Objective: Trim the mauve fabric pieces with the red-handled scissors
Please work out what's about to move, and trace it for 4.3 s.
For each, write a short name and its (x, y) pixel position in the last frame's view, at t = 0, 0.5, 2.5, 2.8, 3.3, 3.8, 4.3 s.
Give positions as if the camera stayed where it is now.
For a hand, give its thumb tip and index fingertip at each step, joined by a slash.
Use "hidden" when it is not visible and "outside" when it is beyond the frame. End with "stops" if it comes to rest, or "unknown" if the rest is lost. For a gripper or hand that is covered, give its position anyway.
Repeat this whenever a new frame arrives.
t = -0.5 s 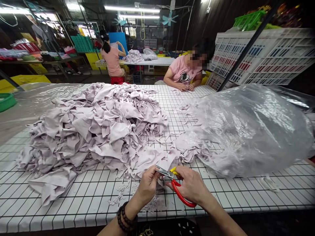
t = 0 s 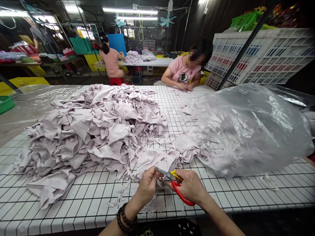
red and yellow handled scissors: (176, 183) (189, 158) (184, 165) (184, 166) (182, 168) (170, 169) (180, 177)
mauve fabric piece: (157, 162) (132, 140) (126, 137) stops
mauve fabric piece: hidden (172, 159) (162, 157) (161, 157) (162, 159) (161, 156) (162, 159)
left hand: (160, 171)/(163, 178) (136, 135)/(135, 134) (155, 145)/(152, 143) (177, 170)/(180, 178) (170, 170)/(174, 170) (160, 167)/(165, 171) (163, 168)/(167, 174)
right hand: (170, 182)/(179, 184) (186, 158)/(187, 157) (179, 167)/(182, 166) (181, 166)/(184, 167) (175, 170)/(175, 164) (164, 167)/(166, 166) (173, 182)/(181, 178)

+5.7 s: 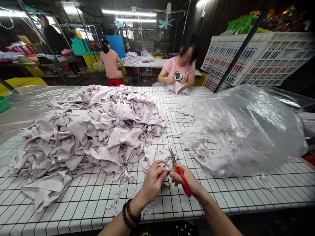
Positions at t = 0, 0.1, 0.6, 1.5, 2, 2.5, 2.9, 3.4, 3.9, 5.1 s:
red and yellow handled scissors: (179, 170) (179, 169) (165, 169) (172, 170) (182, 159) (179, 163) (174, 167) (181, 177) (177, 177) (182, 172)
mauve fabric piece: (158, 159) (158, 159) (159, 160) (162, 158) (161, 162) (164, 163) (162, 162) (161, 161) (161, 160) (166, 162)
left hand: (166, 172)/(171, 176) (166, 174)/(172, 175) (150, 172)/(150, 167) (156, 152)/(160, 154) (167, 163)/(169, 163) (166, 163)/(168, 166) (164, 165)/(166, 169) (164, 165)/(167, 169) (164, 166)/(165, 170) (163, 176)/(166, 162)
right hand: (169, 174)/(174, 175) (170, 170)/(174, 171) (159, 172)/(164, 168) (164, 170)/(167, 163) (171, 158)/(174, 160) (171, 164)/(174, 161) (167, 165)/(169, 164) (174, 180)/(182, 176) (170, 179)/(180, 177) (171, 177)/(176, 175)

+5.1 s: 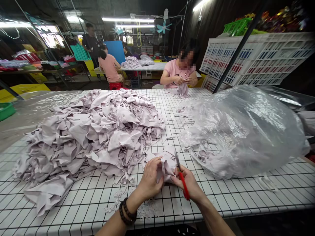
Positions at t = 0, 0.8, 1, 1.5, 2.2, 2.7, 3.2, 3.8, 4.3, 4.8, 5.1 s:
red and yellow handled scissors: (181, 174) (180, 151) (186, 145) (170, 163) (172, 173) (164, 169) (173, 179) (172, 181) (172, 181) (180, 165) (165, 168)
mauve fabric piece: (165, 164) (96, 136) stops
mauve fabric piece: hidden (159, 164) (169, 159) (150, 168) (148, 167) (148, 166) (148, 169) (148, 170) (149, 169) stops
left hand: (163, 178)/(165, 163) (127, 126)/(126, 118) (168, 168)/(163, 164) (147, 162)/(144, 159) (160, 172)/(162, 175) (152, 172)/(156, 174) (155, 171)/(158, 176) (156, 174)/(158, 179) (157, 174)/(160, 178) (156, 173)/(159, 178) (150, 175)/(154, 179)
right hand: (170, 179)/(175, 177) (173, 149)/(176, 149) (176, 144)/(180, 146) (165, 168)/(167, 161) (163, 174)/(166, 171) (155, 168)/(158, 164) (167, 183)/(175, 177) (166, 181)/(173, 178) (167, 180)/(175, 181) (171, 167)/(177, 169) (163, 169)/(169, 169)

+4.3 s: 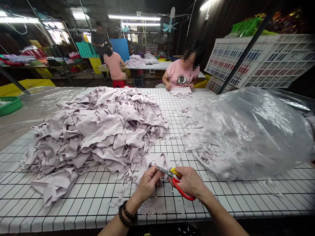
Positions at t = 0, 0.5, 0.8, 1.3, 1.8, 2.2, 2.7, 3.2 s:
red and yellow handled scissors: (176, 180) (184, 165) (168, 167) (183, 166) (177, 171) (172, 169) (181, 180) (178, 183)
mauve fabric piece: (153, 167) (155, 166) (154, 165) (156, 171) (152, 171) (152, 171) (150, 172) (149, 173)
left hand: (161, 171)/(164, 176) (160, 171)/(163, 176) (155, 173)/(158, 177) (166, 175)/(169, 180) (165, 172)/(168, 176) (160, 172)/(162, 174) (162, 170)/(164, 174) (164, 173)/(165, 178)
right hand: (170, 178)/(179, 180) (174, 166)/(181, 168) (167, 167)/(172, 168) (172, 170)/(177, 166) (173, 172)/(173, 169) (167, 168)/(169, 167) (174, 183)/(183, 179) (171, 184)/(180, 180)

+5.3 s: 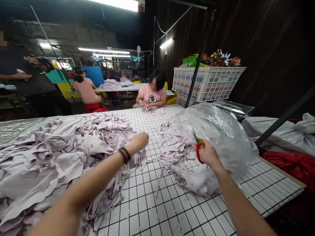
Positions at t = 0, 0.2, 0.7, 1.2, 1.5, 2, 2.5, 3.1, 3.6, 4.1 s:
red and yellow handled scissors: (199, 147) (200, 156) (175, 177) (134, 195) (151, 188) (158, 221) (153, 230) (155, 232) (156, 231) (145, 176)
mauve fabric piece: (173, 153) (173, 154) (154, 169) (127, 216) (131, 206) (129, 202) (132, 201) (133, 201) (134, 201) (132, 209)
left hand: (154, 137)/(153, 134) (168, 149)/(167, 146) (143, 183)/(142, 190) outside (126, 212)/(131, 218) (132, 206)/(137, 210) (132, 218)/(137, 221) (133, 220)/(138, 225) (133, 221)/(137, 229) (111, 230)/outside
right hand: (195, 145)/(197, 144) (197, 154)/(198, 149) (171, 180)/(171, 176) (133, 203)/(132, 199) (143, 192)/(146, 189) (149, 226)/(160, 221) (144, 235)/(158, 227) (147, 231)/(161, 230) (148, 231)/(163, 235) (147, 178)/(145, 174)

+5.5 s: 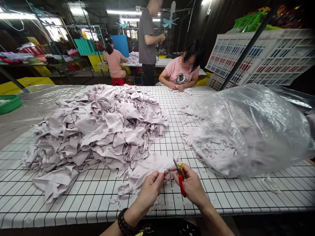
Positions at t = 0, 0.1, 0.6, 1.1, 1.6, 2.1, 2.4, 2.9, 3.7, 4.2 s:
red and yellow handled scissors: (180, 176) (173, 173) (170, 169) (178, 181) (176, 182) (177, 184) (179, 183) (179, 147) (169, 160) (174, 174)
mauve fabric piece: (147, 172) (146, 172) (146, 169) (147, 168) (146, 169) (146, 169) (147, 168) (144, 150) hidden hidden
mauve fabric piece: hidden hidden hidden hidden hidden hidden hidden (194, 138) (193, 141) (176, 152)
left hand: (165, 173)/(168, 178) (164, 173)/(167, 180) (160, 170)/(164, 176) (163, 170)/(166, 178) (163, 173)/(165, 180) (164, 174)/(165, 181) (162, 172)/(164, 181) (140, 148)/(139, 149) (160, 149)/(161, 153) (164, 167)/(166, 169)
right hand: (171, 176)/(173, 177) (167, 173)/(169, 172) (164, 167)/(166, 166) (171, 188)/(180, 180) (170, 184)/(179, 180) (173, 184)/(181, 184) (173, 183)/(183, 185) (183, 149)/(183, 147) (173, 162)/(171, 158) (173, 175)/(173, 172)

